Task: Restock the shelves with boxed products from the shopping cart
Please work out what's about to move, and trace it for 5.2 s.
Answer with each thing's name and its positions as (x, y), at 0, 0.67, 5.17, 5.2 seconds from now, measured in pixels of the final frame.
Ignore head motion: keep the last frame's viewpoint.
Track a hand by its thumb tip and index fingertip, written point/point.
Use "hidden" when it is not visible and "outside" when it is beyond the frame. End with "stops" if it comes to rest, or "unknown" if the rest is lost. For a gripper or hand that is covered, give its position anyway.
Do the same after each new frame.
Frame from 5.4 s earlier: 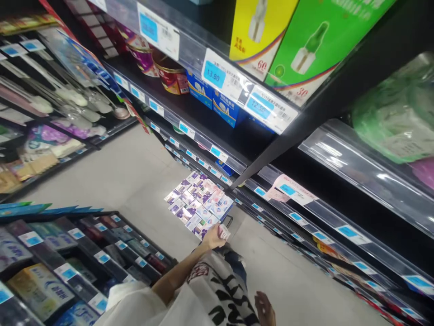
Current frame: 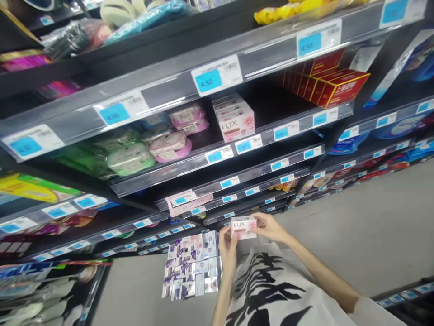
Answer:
pink LUX soap box: (243, 227) (294, 110) hidden hidden
left hand: (234, 233)/(230, 227) (286, 241)/(287, 242) (224, 261)/(223, 262) (226, 258)/(225, 259)
right hand: (250, 231)/(248, 221) (306, 112)/(298, 117) (233, 244)/(239, 242) (234, 244)/(239, 240)

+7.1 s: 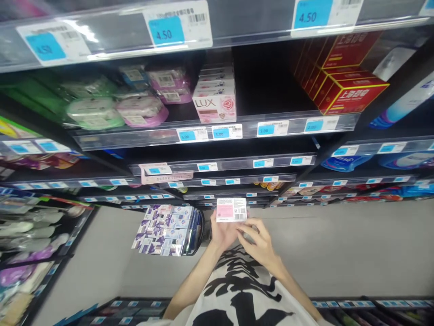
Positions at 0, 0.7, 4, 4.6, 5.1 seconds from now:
pink LUX soap box: hidden hidden hidden (159, 217) (178, 228)
left hand: (219, 207)/(244, 204) (241, 225)/(225, 205) (172, 206)/(172, 205) (169, 214)/(168, 213) (174, 225)/(179, 220)
right hand: (242, 231)/(235, 226) (243, 218)/(244, 206) unknown

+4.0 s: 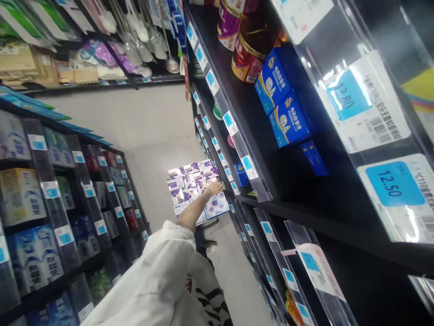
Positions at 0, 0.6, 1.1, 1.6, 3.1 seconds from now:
pink LUX soap box: hidden (209, 193) (216, 262) outside outside
left hand: (223, 195)/(224, 192) (217, 204)/(217, 200) (220, 261)/(222, 246) outside outside

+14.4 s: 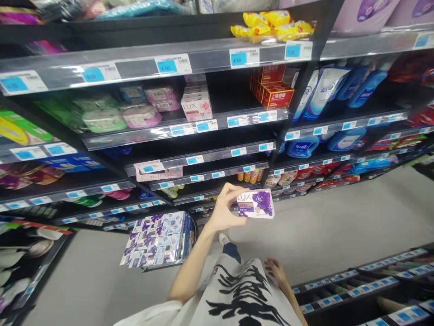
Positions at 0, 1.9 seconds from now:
left hand: (247, 217)/(249, 191) (218, 208)/(221, 205)

